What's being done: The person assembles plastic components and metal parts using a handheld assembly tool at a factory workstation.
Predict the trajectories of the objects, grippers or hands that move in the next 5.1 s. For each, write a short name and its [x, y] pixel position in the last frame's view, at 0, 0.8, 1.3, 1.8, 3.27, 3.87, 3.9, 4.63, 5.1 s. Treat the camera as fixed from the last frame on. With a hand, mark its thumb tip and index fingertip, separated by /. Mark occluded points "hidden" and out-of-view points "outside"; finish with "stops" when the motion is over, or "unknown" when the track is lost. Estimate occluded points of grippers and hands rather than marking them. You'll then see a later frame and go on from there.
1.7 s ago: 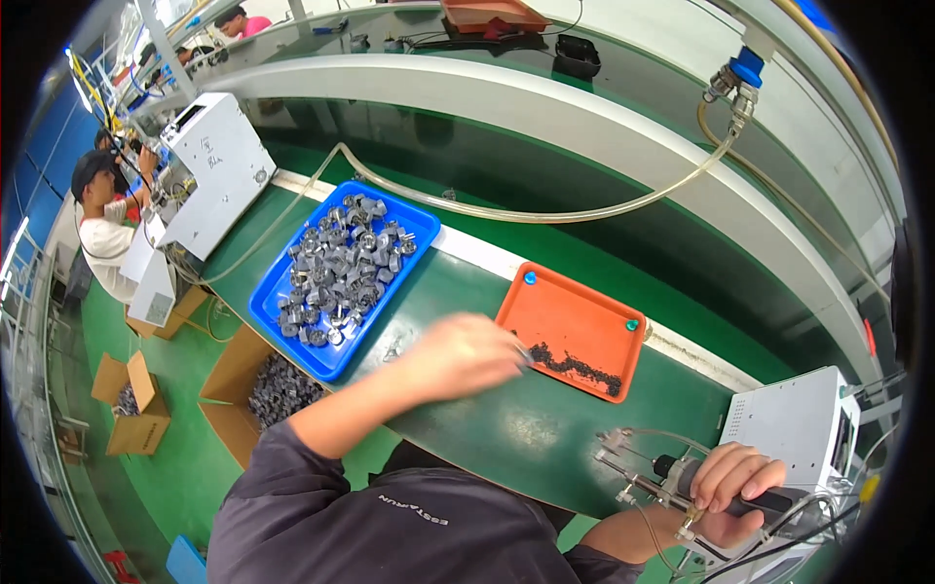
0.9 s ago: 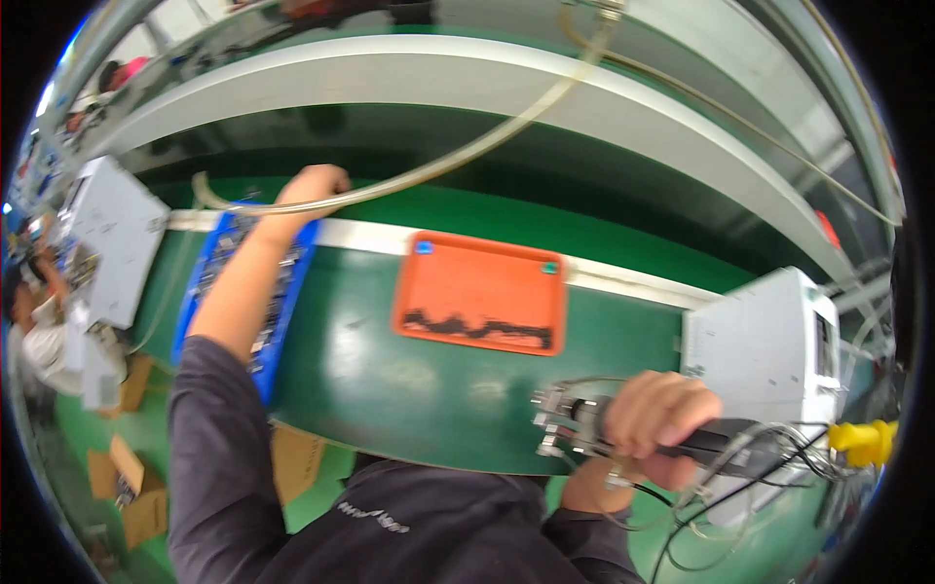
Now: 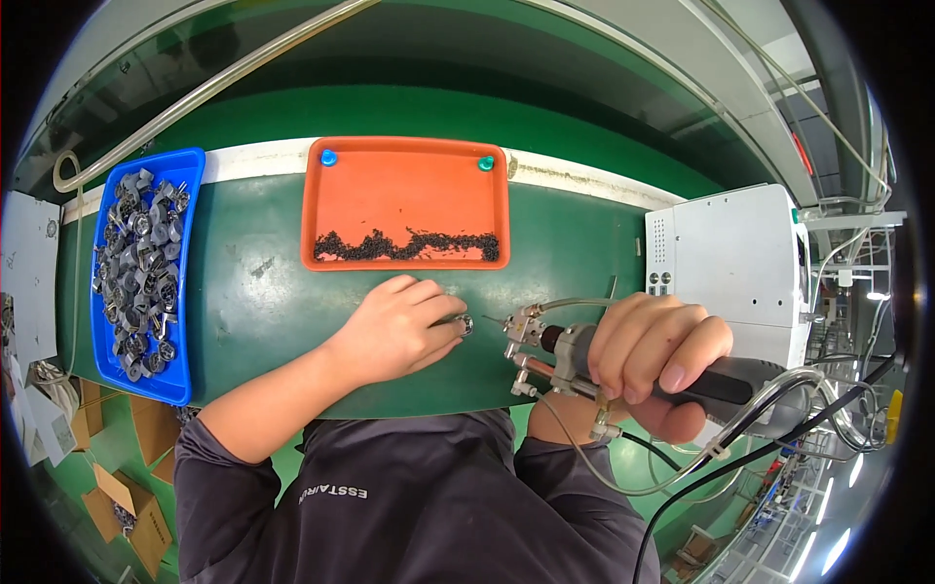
handheld auto-feed electric screwdriver: [650, 365] [626, 364] [618, 359] [626, 358] [612, 372] [593, 366] [581, 359] [657, 373] [681, 368]
gray plastic plug with metal parts: [148, 142] [148, 142] [148, 142] [148, 142] [148, 142] [148, 142] [148, 142] [148, 142] [238, 195]
right hand: [674, 456]/[675, 380] [643, 459]/[648, 384] [629, 456]/[640, 383] [657, 414]/[653, 358] [624, 477]/[629, 400] [591, 457]/[611, 386] [569, 450]/[595, 383] [655, 442]/[674, 377] [687, 414]/[678, 350]

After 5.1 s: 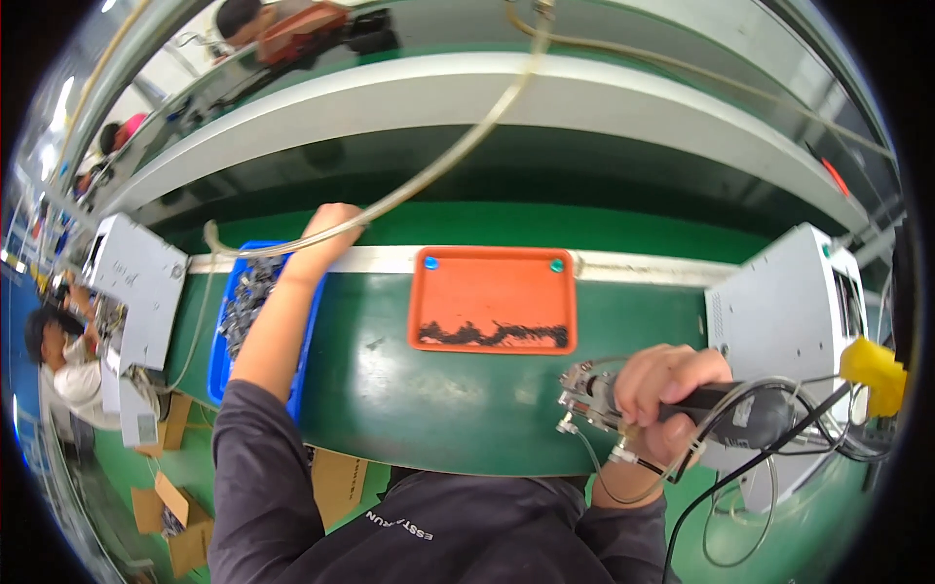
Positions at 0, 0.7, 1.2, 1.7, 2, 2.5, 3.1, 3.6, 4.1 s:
handheld auto-feed electric screwdriver: [672, 403] [647, 397] [633, 395] [624, 394] [615, 388] [686, 440] [662, 406] [633, 399] [668, 421]
gray plastic plug with metal parts: [412, 290] [523, 385] [525, 381] [527, 384] [533, 384] [485, 372] [477, 373] [533, 382] [525, 381]
left hand: [357, 228]/[356, 222] [519, 405]/[524, 393] [523, 401]/[528, 390] [523, 402]/[527, 391] [526, 402]/[531, 392] [473, 385]/[475, 376] [462, 385]/[464, 377] [529, 404]/[534, 387] [508, 366]/[506, 357]
right hand: [673, 438]/[676, 391] [673, 455]/[675, 397] [660, 462]/[655, 402] [648, 471]/[640, 405] [632, 446]/[633, 398] [712, 464]/[716, 424] [674, 473]/[678, 408] [657, 481]/[654, 411] [705, 491]/[702, 438]

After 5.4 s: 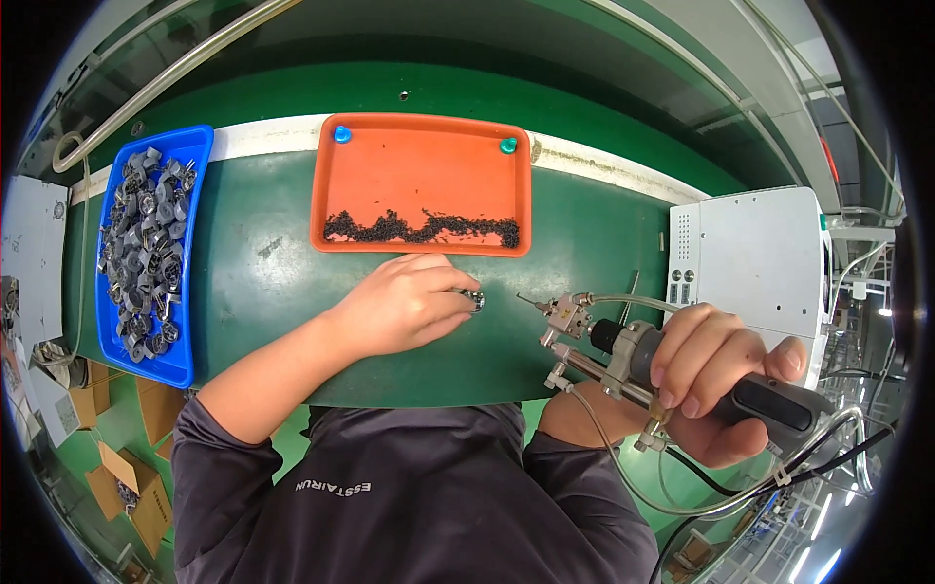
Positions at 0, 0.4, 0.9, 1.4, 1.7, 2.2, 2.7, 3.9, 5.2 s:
handheld auto-feed electric screwdriver: [701, 377] [675, 386] [687, 374] [696, 379] [674, 369] [694, 386] [702, 368] [630, 372] [763, 392]
left hand: [459, 320]/[466, 308] [471, 329]/[477, 314] [430, 271]/[444, 261] [462, 321]/[476, 307] [461, 325]/[470, 309] [440, 285]/[449, 270] [464, 332]/[467, 316] [459, 324]/[466, 310] [153, 231]/[147, 224]
right hand: [757, 459]/[800, 352] [718, 503]/[740, 422] [716, 478]/[719, 398] [746, 473]/[758, 389] [730, 473]/[737, 385] [737, 486]/[742, 409] [759, 454]/[793, 347] [684, 488]/[684, 400] [765, 481]/[806, 376]

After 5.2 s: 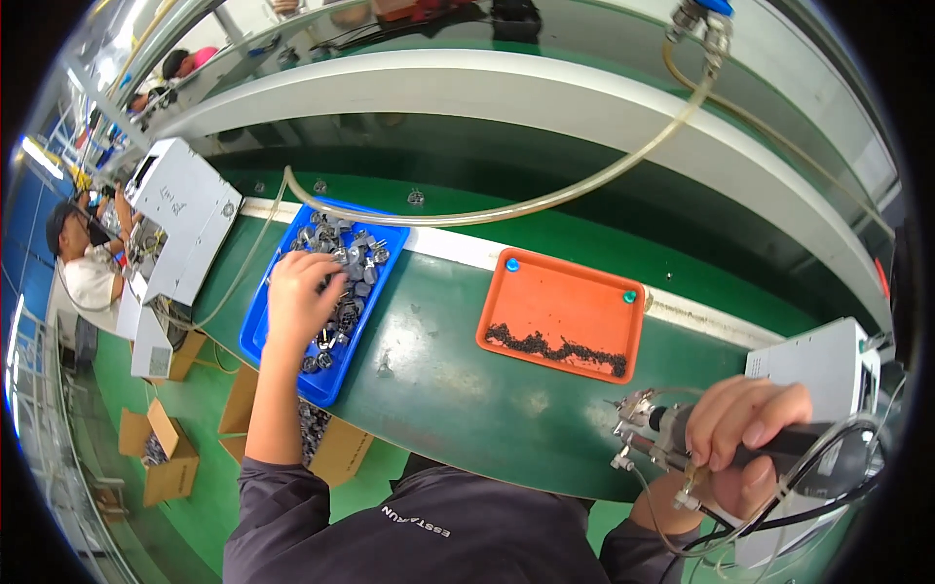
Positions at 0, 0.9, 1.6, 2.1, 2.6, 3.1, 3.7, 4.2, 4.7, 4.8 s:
handheld auto-feed electric screwdriver: [730, 437] [755, 453] [738, 458] [715, 440] [693, 431] [709, 468] [719, 439] [717, 440] [678, 427] [677, 424]
gray plastic plug with metal parts: [415, 197] [461, 215] [529, 318] [578, 397] [575, 406] stops
left hand: [343, 282]/[339, 275] [453, 226]/[458, 216] [567, 422]/[574, 412] [564, 416]/[572, 406] [568, 424]/[569, 416] [576, 431]/[584, 420] [567, 422]/[565, 411] stops
right hand: [734, 489]/[763, 431] [786, 508]/[792, 450] [757, 529]/[762, 484] [743, 486]/[760, 421] [729, 488]/[732, 431] [740, 545]/[750, 488] [762, 486]/[761, 435] [766, 489]/[762, 437] [713, 484]/[706, 433] [712, 480]/[706, 429]

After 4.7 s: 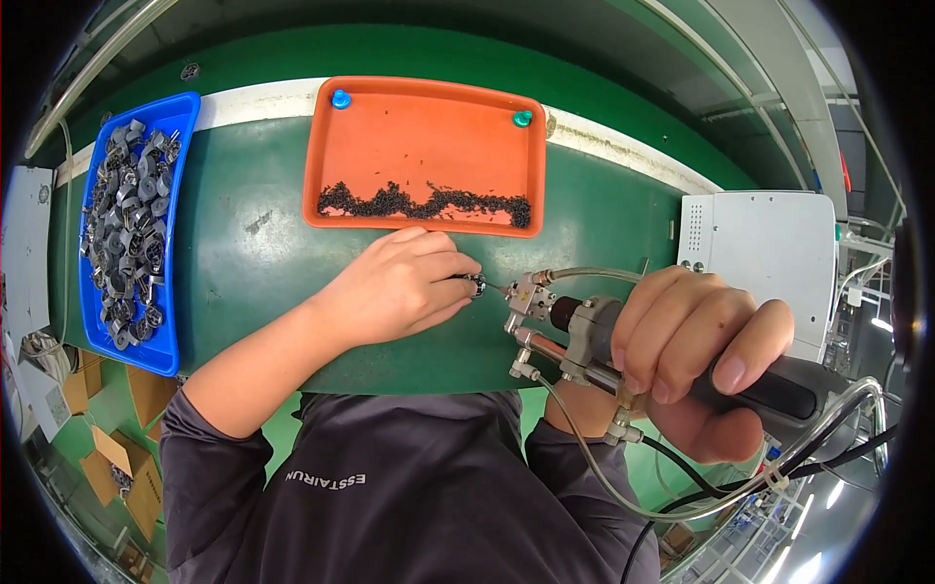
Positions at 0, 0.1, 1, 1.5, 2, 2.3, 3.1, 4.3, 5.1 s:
handheld auto-feed electric screwdriver: [676, 355] [674, 349] [656, 340] [724, 405] [690, 363] [675, 393] [728, 374] [661, 373] [656, 368]
left hand: [458, 303]/[465, 289] [459, 302]/[465, 288] [461, 302]/[468, 289] [463, 303]/[465, 291] [463, 306]/[469, 287] [489, 325]/[486, 303] [458, 316]/[469, 301] [463, 302]/[469, 288] unknown
right hand: [744, 467]/[734, 376] [743, 462]/[733, 370] [727, 457]/[722, 356] [774, 500]/[787, 429] [762, 472]/[766, 383] [739, 504]/[749, 421] [788, 468]/[792, 383] [720, 491]/[712, 398] [712, 493]/[706, 399]

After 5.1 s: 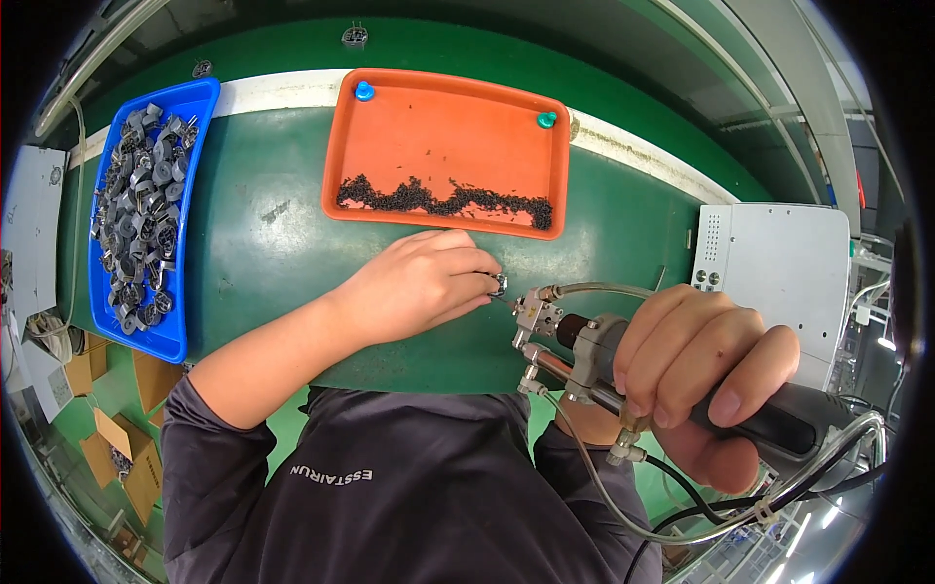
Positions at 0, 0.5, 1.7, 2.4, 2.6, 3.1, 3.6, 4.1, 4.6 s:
handheld auto-feed electric screwdriver: [681, 380] [696, 425] [752, 388] [712, 364] [710, 365] [706, 375] [740, 399] [746, 386] [713, 376]
gray plastic plug with metal parts: [355, 35] [355, 35] [507, 206] [503, 288] stops
right hand: [728, 506]/[728, 412] [710, 491]/[727, 422] [770, 476]/[787, 397] [736, 484]/[760, 382] [736, 487]/[759, 386] [733, 494]/[762, 393] [772, 495]/[784, 420] [796, 471]/[803, 391] [744, 491]/[770, 390]

